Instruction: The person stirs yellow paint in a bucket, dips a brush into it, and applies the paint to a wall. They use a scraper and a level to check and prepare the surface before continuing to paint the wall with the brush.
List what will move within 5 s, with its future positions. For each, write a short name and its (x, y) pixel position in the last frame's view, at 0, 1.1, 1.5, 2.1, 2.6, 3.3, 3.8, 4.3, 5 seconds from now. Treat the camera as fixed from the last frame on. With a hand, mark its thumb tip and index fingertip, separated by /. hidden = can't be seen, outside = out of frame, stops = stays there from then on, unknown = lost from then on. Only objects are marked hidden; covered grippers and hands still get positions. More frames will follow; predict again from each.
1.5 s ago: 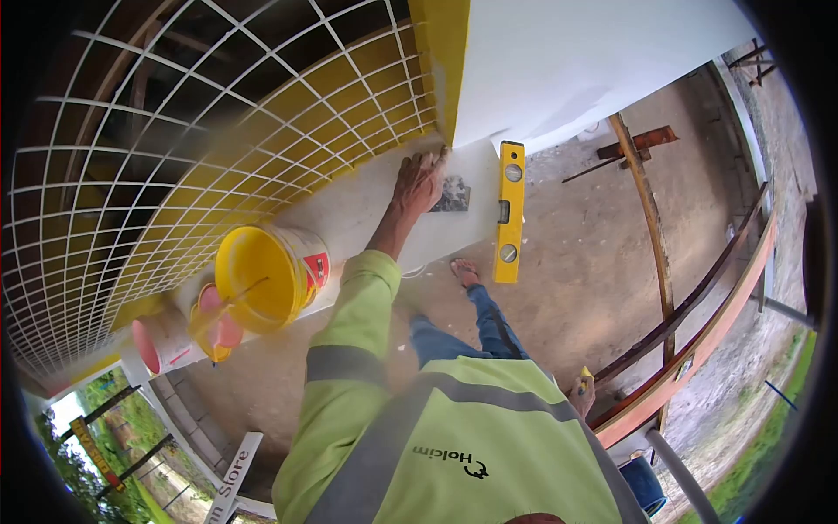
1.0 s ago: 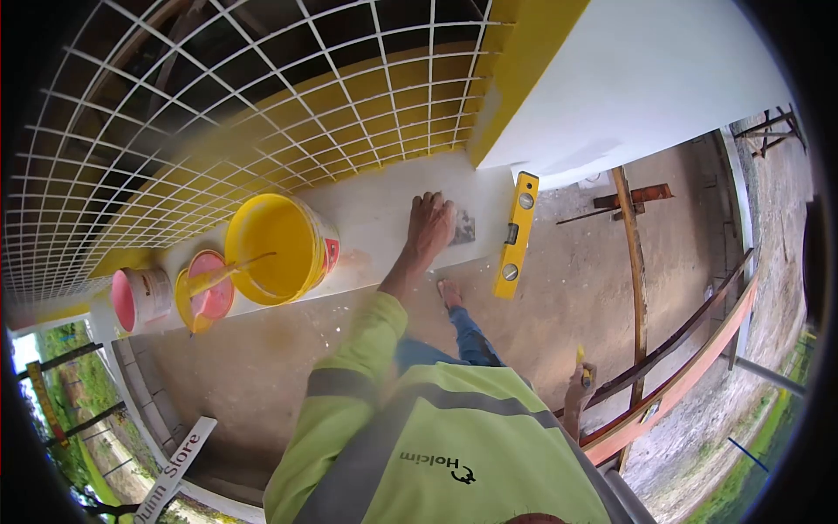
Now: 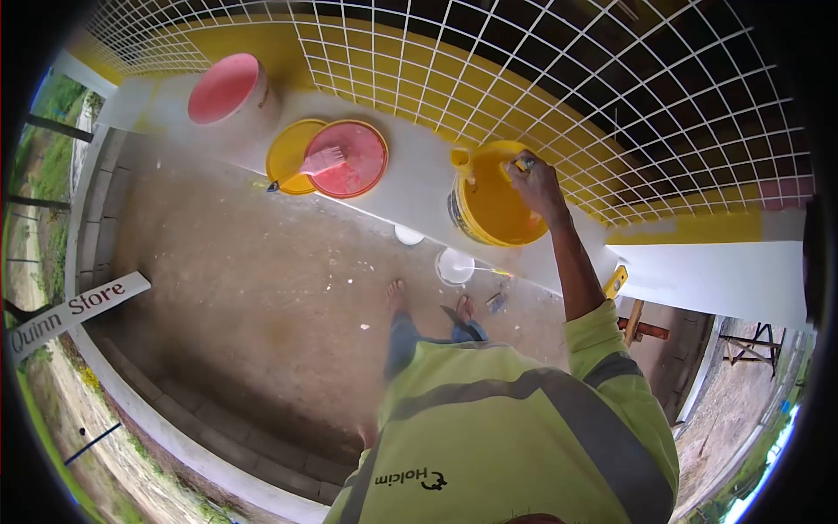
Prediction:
yellow paintbrush: (516, 166) (574, 240) (593, 234) (594, 227) (620, 225) (610, 235) (613, 233) stops
left hand: (364, 404)/(364, 403) (347, 337)/(345, 334) (391, 350)/(389, 341) (349, 312)/(350, 311) (380, 361)/(383, 361) (385, 368)/(386, 367) stops
right hand: (506, 166)/(515, 168) (577, 247)/(578, 237) (608, 241)/(596, 236) (620, 243)/(608, 236) (625, 220)/(625, 220) (606, 245)/(610, 238) (615, 236)/(617, 230) (617, 224)/(619, 221) (613, 225)/(615, 222)

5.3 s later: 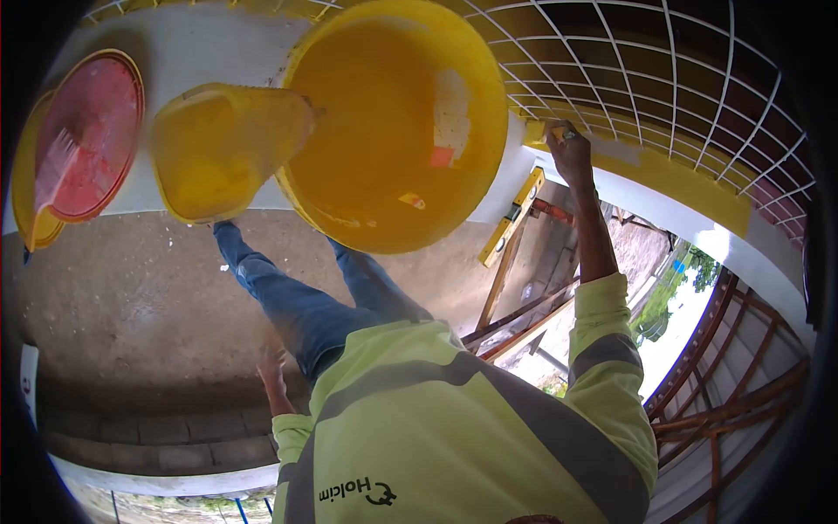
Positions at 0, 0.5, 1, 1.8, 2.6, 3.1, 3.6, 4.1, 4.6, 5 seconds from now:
yellow paintbrush: (550, 134) (548, 134) (544, 134) (546, 139) (551, 140) (558, 145) (562, 142) (557, 145) (580, 153) (581, 163)
left hand: (268, 345)/(266, 340) (267, 344)/(270, 339) (268, 345)/(270, 340) (269, 343)/(271, 337) (268, 343)/(271, 338) (267, 340)/(271, 335) (269, 338)/(272, 334) (269, 340)/(271, 335) (268, 338)/(268, 333) (266, 326)/(269, 322)
right hand: (548, 133)/(550, 127) (543, 132)/(546, 126) (539, 132)/(543, 127) (545, 139)/(548, 134) (551, 138)/(554, 135) (555, 143)/(559, 140) (558, 137)/(561, 133) (550, 142)/(553, 139) (572, 148)/(576, 145) (573, 161)/(582, 156)

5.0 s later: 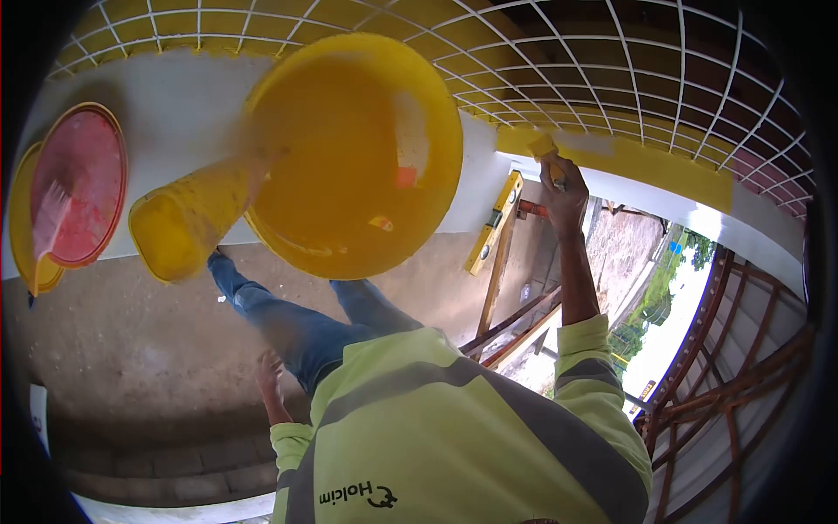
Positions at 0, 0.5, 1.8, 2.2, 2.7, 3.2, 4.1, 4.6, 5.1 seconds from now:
yellow paintbrush: (551, 162) (510, 164) (523, 153) (533, 150) (530, 148) (542, 149) (571, 157) (577, 164) (567, 197)
right hand: (543, 162)/(552, 156) (502, 171)/(508, 169) (514, 162)/(518, 157) (526, 166)/(530, 159) (523, 164)/(525, 157) (530, 160)/(537, 159) (557, 170)/(560, 166) (577, 169)/(576, 162) (568, 188)/(569, 186)

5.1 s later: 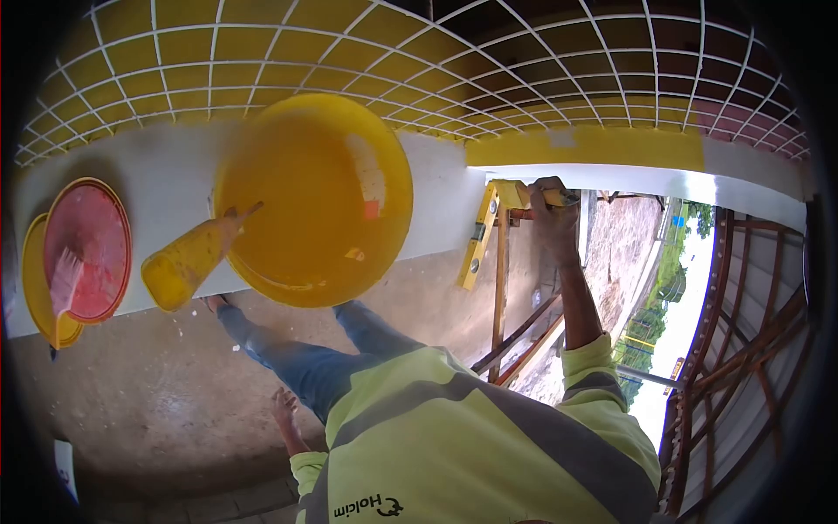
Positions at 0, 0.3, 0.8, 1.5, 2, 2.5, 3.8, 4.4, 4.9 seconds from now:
yellow paintbrush: (532, 196) (528, 190) (517, 163) (511, 152) (526, 154) (550, 149) (526, 156) (554, 146) (562, 157)
right hand: (531, 187)/(532, 185) (529, 199)/(532, 194) (514, 183)/(512, 174) (502, 166)/(505, 160) (519, 168)/(521, 164) (541, 164)/(539, 154) (524, 156)/(530, 154) (552, 146)/(558, 148) (551, 147)/(548, 154)

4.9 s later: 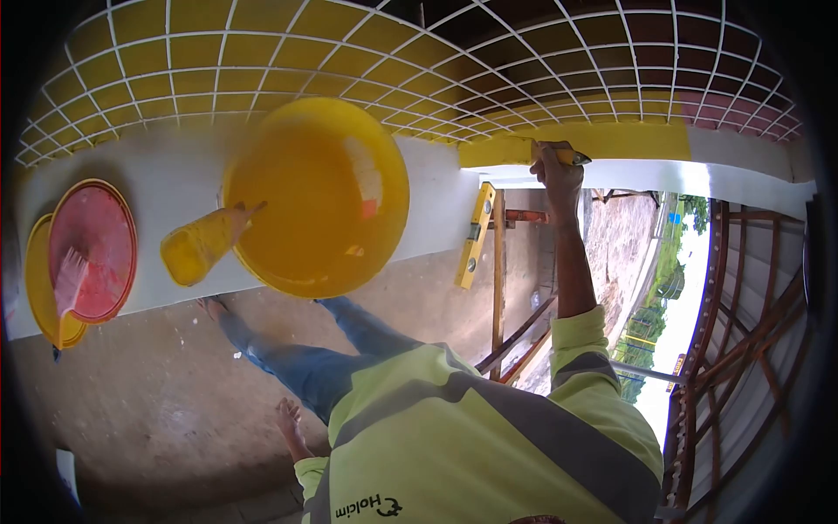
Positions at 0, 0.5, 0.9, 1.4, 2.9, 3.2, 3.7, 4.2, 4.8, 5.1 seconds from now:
yellow paintbrush: (551, 153) (553, 158) (556, 158) (561, 151) (480, 152) (513, 157) (545, 153) (610, 152) (521, 161) (611, 164)
left hand: (282, 400)/(284, 397) (279, 397)/(282, 393) (279, 392)/(282, 389) (279, 393)/(280, 390) (276, 402)/(278, 397) (283, 403)/(284, 398) (283, 402)/(284, 400) (273, 388)/(275, 385) (263, 399)/(264, 396) (270, 396)/(270, 393)
right hand: (540, 144)/(538, 151) (549, 149)/(548, 154) (552, 146)/(550, 152) (561, 142)/(560, 145) (474, 147)/(476, 151) (503, 150)/(506, 154) (543, 147)/(543, 147) (603, 149)/(604, 150) (520, 158)/(521, 158) (604, 159)/(602, 156)

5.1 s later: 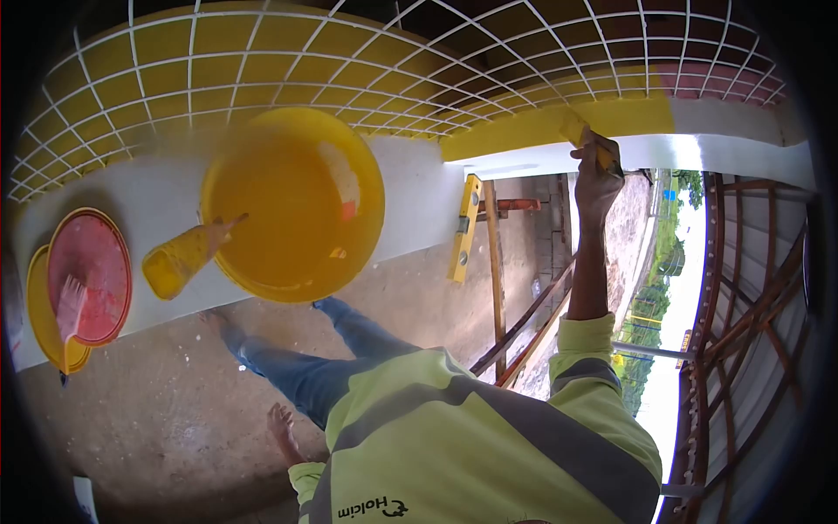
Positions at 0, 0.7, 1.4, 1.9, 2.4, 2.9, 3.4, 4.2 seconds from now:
yellow paintbrush: (591, 143) (561, 138) (646, 134) (561, 163) (636, 166) (644, 183) (626, 174) (674, 142)
left hand: (276, 405)/(276, 402) (269, 405)/(271, 401) (265, 398)/(266, 396) (260, 396)/(261, 393) (259, 390)/(261, 387) (256, 391)/(257, 388) (257, 393)/(259, 390) (262, 399)/(262, 397)
right hand: (583, 139)/(581, 136) (559, 131)/(558, 133) (643, 131)/(643, 128) (558, 169)/(563, 155) (642, 172)/(641, 167) (641, 187)/(644, 179) (623, 184)/(629, 176) (667, 130)/(663, 133)

